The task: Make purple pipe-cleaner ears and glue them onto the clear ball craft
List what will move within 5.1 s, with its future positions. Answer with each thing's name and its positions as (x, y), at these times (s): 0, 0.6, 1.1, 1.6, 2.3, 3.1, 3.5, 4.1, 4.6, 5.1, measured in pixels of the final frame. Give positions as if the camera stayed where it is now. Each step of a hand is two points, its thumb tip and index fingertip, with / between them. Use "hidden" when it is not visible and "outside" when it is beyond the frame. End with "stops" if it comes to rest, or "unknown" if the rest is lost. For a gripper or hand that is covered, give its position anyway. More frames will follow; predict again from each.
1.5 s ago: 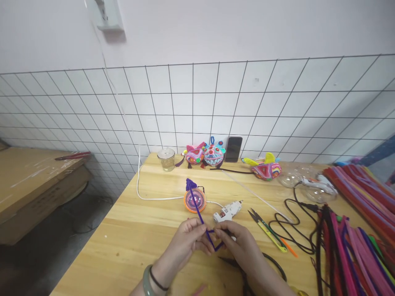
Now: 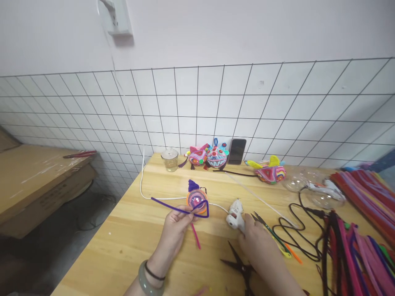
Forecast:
purple pipe cleaner: (190, 213) (178, 206) (178, 207) (179, 207) (179, 207) (178, 207) (176, 205) (184, 209) (207, 234) (207, 235)
white hot glue gun: (236, 216) (225, 221) (216, 228) (215, 229) (215, 229) (215, 229) (229, 217) (232, 212) stops
left hand: (196, 214)/(192, 210) (184, 206)/(179, 202) (185, 207)/(181, 201) (186, 208)/(183, 202) (187, 208)/(183, 202) (186, 208)/(182, 201) (182, 205)/(177, 200) (190, 212)/(186, 205) (215, 240)/(213, 229) (211, 235)/(208, 227)
right hand: (248, 232)/(242, 221) (224, 237)/(221, 228) (215, 240)/(216, 246) (216, 242)/(217, 247) (215, 241)/(218, 251) (215, 242)/(219, 250) (227, 229)/(225, 221) (237, 220)/(238, 212) (219, 233)/(215, 235) (219, 237)/(213, 237)

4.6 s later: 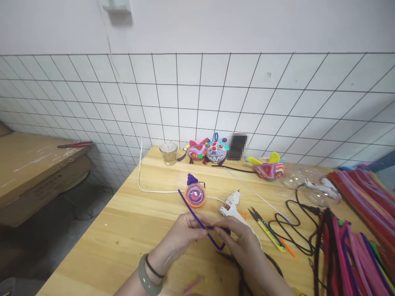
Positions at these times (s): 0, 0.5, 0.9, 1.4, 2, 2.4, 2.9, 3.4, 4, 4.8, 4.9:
right hand: (216, 228)/(212, 229) (216, 231)/(210, 231) (215, 231)/(213, 238) (214, 233)/(212, 239) stops

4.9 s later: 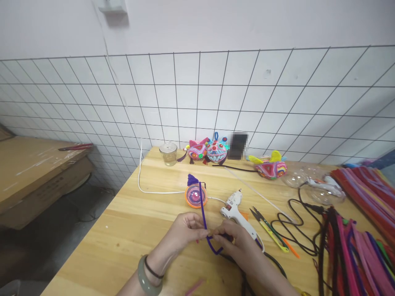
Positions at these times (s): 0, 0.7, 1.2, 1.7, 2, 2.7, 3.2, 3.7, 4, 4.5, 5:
purple pipe cleaner: (206, 229) (205, 228) (205, 229) (205, 229) (205, 229) (205, 229) (205, 229) (205, 230) (201, 222) (202, 222) (198, 214)
left hand: (213, 234)/(207, 228) (212, 233)/(207, 227) (212, 233)/(207, 226) (213, 233)/(207, 227) (212, 233)/(207, 228) (212, 233)/(207, 227) (212, 233)/(208, 227) (209, 229)/(205, 222) (204, 220)/(199, 214) (204, 219)/(199, 214) (198, 213)/(195, 207)
right hand: (215, 236)/(213, 243) (214, 235)/(211, 243) (214, 235)/(211, 242) (214, 235)/(211, 241) (214, 234)/(211, 242) (213, 235)/(210, 242) (212, 233)/(211, 242) (217, 227)/(215, 238) (226, 215)/(219, 225) (221, 218)/(224, 234) (217, 222)/(217, 235)

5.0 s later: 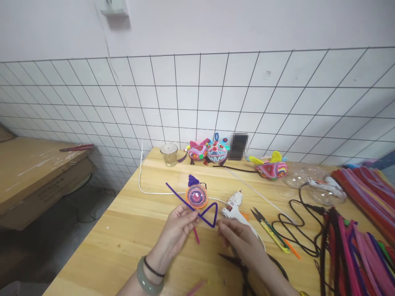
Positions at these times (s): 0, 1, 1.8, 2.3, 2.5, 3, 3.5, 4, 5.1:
purple pipe cleaner: (199, 215) (208, 222) (210, 221) (208, 223) (208, 222) (207, 223) (210, 231) (210, 232) (206, 224)
left hand: (199, 213)/(195, 208) (210, 225)/(202, 222) (214, 232)/(211, 225) (212, 226)/(211, 225) (210, 224)/(209, 227) (209, 223)/(206, 228) (212, 230)/(209, 234) (213, 233)/(209, 234) (208, 223)/(206, 226)
right hand: (218, 223)/(218, 236) (219, 223)/(219, 235) (222, 220)/(223, 235) (219, 222)/(222, 238) (218, 224)/(220, 238) (223, 218)/(220, 226) (226, 215)/(223, 225) (226, 216)/(223, 224) (224, 218)/(222, 226)

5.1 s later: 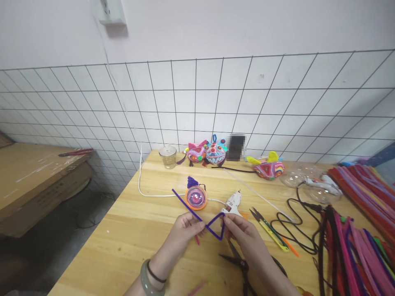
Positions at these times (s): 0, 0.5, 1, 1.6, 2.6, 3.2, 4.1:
purple pipe cleaner: (205, 224) (201, 217) (191, 207) (186, 205) (185, 204) (186, 204) (182, 202)
left hand: (207, 224)/(205, 227) (204, 218)/(202, 219) (194, 209)/(193, 214) (191, 206)/(189, 212) (187, 205)/(187, 209) (188, 205)/(187, 210) (183, 202)/(183, 211)
right hand: (223, 218)/(221, 226) (221, 221)/(216, 226) (218, 222)/(213, 223) (218, 223)/(213, 225) (214, 228)/(214, 239) (216, 227)/(211, 238) (202, 151)/(201, 146)

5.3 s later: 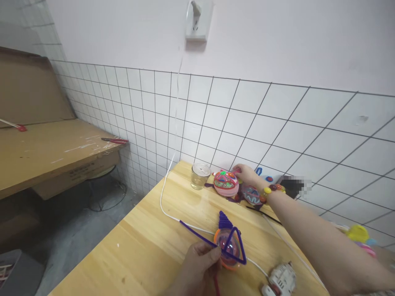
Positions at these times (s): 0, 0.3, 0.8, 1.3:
right hand: (231, 172)/(230, 169) (228, 174)/(227, 170) (233, 187)/(230, 178) (243, 190)/(239, 179)

